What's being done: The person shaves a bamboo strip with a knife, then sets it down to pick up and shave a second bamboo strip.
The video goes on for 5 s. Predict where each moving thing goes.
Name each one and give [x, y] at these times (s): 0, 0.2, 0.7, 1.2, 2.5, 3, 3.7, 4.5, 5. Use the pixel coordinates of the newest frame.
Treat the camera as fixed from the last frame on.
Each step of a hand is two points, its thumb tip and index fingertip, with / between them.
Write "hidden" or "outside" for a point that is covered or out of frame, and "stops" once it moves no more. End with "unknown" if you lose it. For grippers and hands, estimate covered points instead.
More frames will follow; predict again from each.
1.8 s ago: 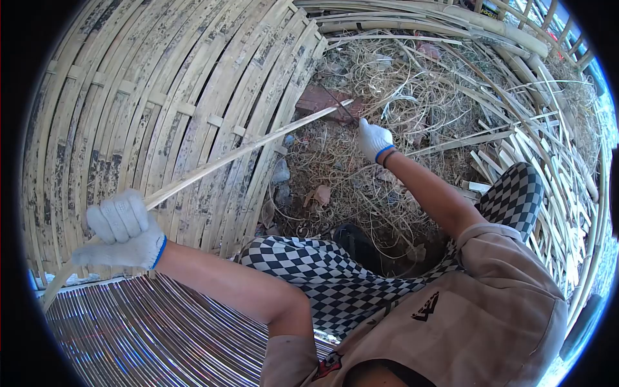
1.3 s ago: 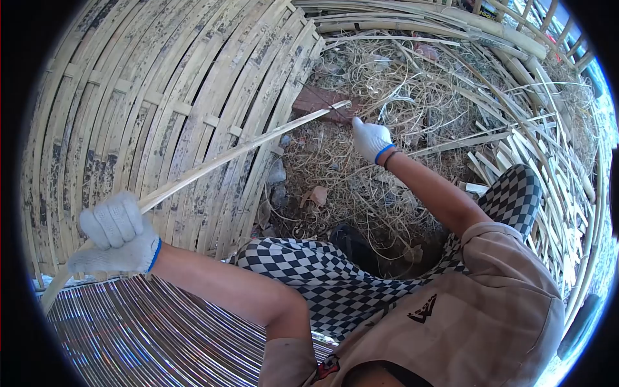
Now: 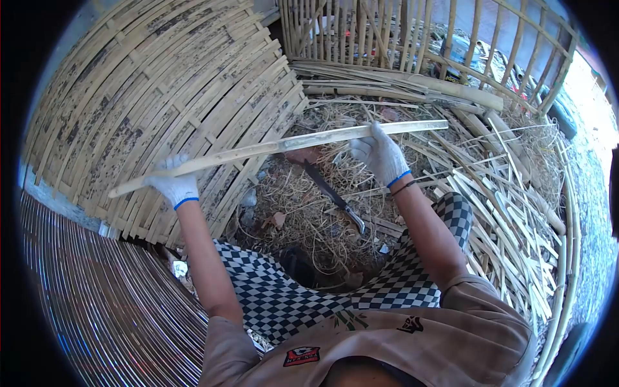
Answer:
long pale bamboo strip: [271, 148] [290, 148] [295, 150] [284, 154] [274, 148] [267, 146] [189, 162] [154, 167] [157, 164]
left hand: [138, 184]/[162, 170] [145, 187]/[167, 178] [134, 205]/[156, 192] [130, 213]/[152, 197] [144, 187]/[159, 184] [147, 178]/[165, 171] [115, 184]/[142, 192] [142, 149]/[157, 163] [148, 146]/[168, 160]
right hand: [376, 123]/[360, 127] [380, 122]/[364, 127] [385, 123]/[376, 125] [377, 127]/[368, 127] [362, 131]/[357, 119] [365, 128]/[358, 125] [329, 207]/[339, 196] [346, 223]/[351, 210] [340, 208]/[353, 202]

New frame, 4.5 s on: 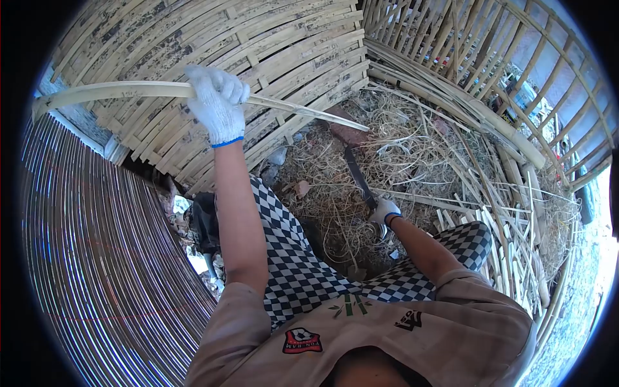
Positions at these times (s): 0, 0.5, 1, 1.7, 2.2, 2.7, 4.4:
long pale bamboo strip: [208, 92] [214, 90] [224, 90] [288, 142] [302, 136] [292, 130] [288, 104]
long dark-bladed knife: [364, 188] [374, 184] [389, 146] [326, 125] [316, 117] [362, 126] [358, 131]
left hand: [199, 66]/[213, 88] [211, 64]/[229, 90] [230, 64]/[243, 92] [248, 119]/[280, 142] [253, 113]/[293, 143] [253, 101]/[284, 136] [231, 68]/[254, 110]
right hand: [372, 217]/[379, 206] [377, 202]/[389, 200] [398, 187]/[407, 183] [348, 184]/[353, 179] [348, 178]/[350, 173] [352, 165]/[355, 166] [361, 175]/[360, 173]

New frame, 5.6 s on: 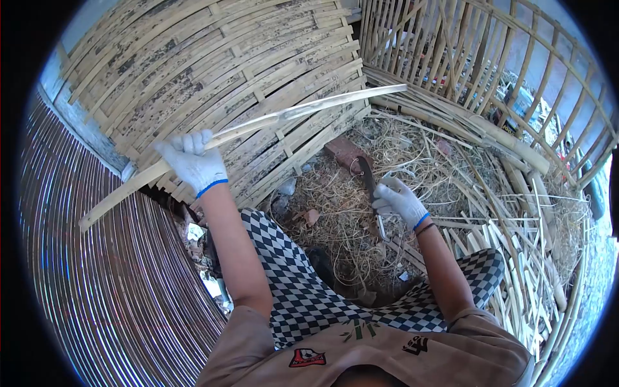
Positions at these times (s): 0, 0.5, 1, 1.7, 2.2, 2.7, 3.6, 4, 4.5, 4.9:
long pale bamboo strip: [227, 135] [354, 155] [383, 172] [361, 141] [213, 83] [241, 82] [239, 89] [253, 92] [291, 99] [291, 99]
long dark-bladed knife: [372, 193] [372, 193] [372, 193] [372, 193] [372, 195] [372, 193] [383, 172] [349, 149] [334, 118] [333, 119]
left hand: [156, 140]/[182, 152] [285, 129]/[300, 142] [338, 137]/[350, 142] [363, 151]/[353, 149] [196, 63]/[206, 61] [253, 75]/[259, 74] [245, 71]/[259, 80] [253, 73]/[267, 96] [277, 74]/[297, 102] [273, 72]/[291, 104]
right hand: [383, 187]/[381, 184] [445, 159]/[429, 158] [443, 159]/[431, 161] [409, 168]/[402, 168] [366, 228]/[381, 218] [376, 219]/[388, 215] [377, 199]/[383, 201] [358, 189]/[367, 184] [345, 167]/[353, 162] [351, 169]/[355, 159]

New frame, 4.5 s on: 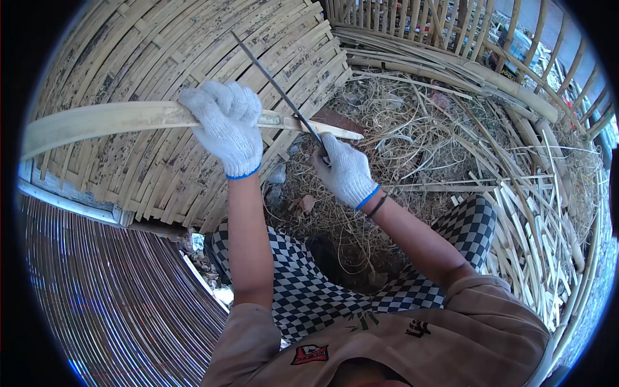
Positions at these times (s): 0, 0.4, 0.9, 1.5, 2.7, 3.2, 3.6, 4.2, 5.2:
long pale bamboo strip: [208, 115] [212, 113] [219, 111] [209, 118] [217, 108] [219, 102] stops
long dark-bladed knife: [290, 104] [292, 104] [298, 111] [330, 123] [315, 117] [332, 129] [372, 153] [375, 152] [349, 140]
left hand: [180, 94]/[218, 114] [178, 91]/[215, 118] [175, 92]/[212, 117] [168, 96]/[202, 123] [170, 86]/[207, 113] [171, 84]/[206, 110] [175, 84]/[209, 113] [177, 80]/[209, 109] [182, 75]/[212, 106]
right hand: [318, 158]/[327, 149] [327, 157]/[330, 144] [331, 160]/[334, 147] [346, 163]/[347, 154] [341, 158]/[344, 148] [349, 159]/[351, 151] [375, 175]/[377, 167] [374, 174]/[378, 169] [362, 168]/[365, 160]

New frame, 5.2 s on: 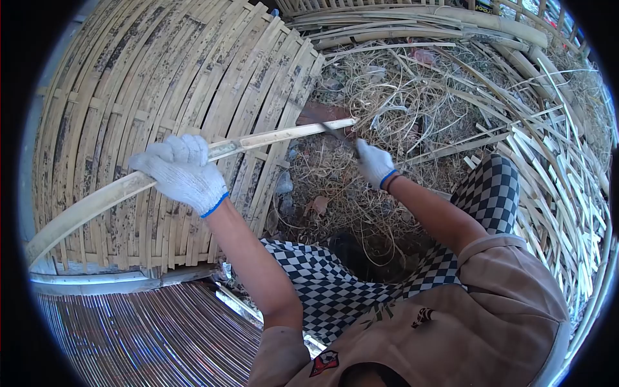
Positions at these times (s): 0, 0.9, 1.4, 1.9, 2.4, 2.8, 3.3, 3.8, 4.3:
long pale bamboo strip: [179, 163] [176, 165] [175, 167] [154, 160] [177, 181] [176, 185] [173, 181] [175, 180] [178, 178]
long dark-bladed knife: [336, 134] [361, 140] [370, 137] [298, 127] [313, 138] [305, 132] [284, 134] [253, 140] [266, 141]
left hand: [131, 156]/[170, 171] [133, 156]/[168, 171] [133, 152]/[165, 163] [107, 201]/[161, 150] [119, 226]/[176, 186] [120, 226]/[175, 192] [119, 221]/[164, 190] [118, 225]/[164, 194] [120, 229]/[165, 195]
right hand: [359, 157]/[360, 148] [370, 158]/[375, 150] [379, 161]/[384, 155] [333, 171]/[340, 161] [343, 180]/[344, 169] [334, 172]/[331, 160] [321, 174]/[320, 163] [319, 174]/[315, 162] [325, 173]/[322, 160]

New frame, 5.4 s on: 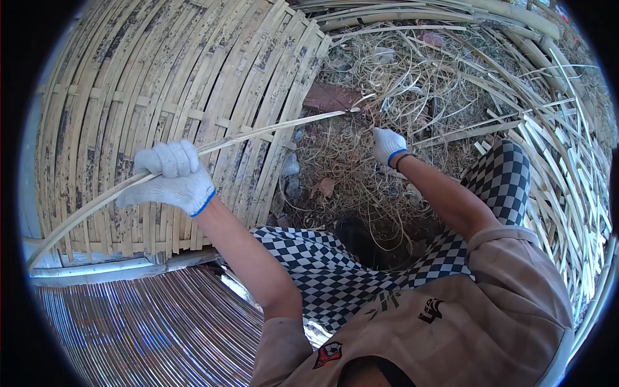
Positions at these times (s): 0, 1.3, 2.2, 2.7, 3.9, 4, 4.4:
long pale bamboo strip: [172, 164] [176, 155] [176, 128] stops
long dark-bladed knife: [352, 112] [353, 116] [351, 100] [343, 91] [348, 90] [361, 108] [363, 112]
left hand: [117, 213]/[158, 180] [112, 202]/[157, 175] [110, 183]/[157, 147] [110, 179]/[157, 146] stops
right hand: [374, 144]/[374, 137] [368, 142]/[370, 136] [367, 127]/[369, 121] [362, 120]/[366, 117] [365, 119]/[367, 115] [372, 126]/[375, 123] [370, 125]/[374, 120]

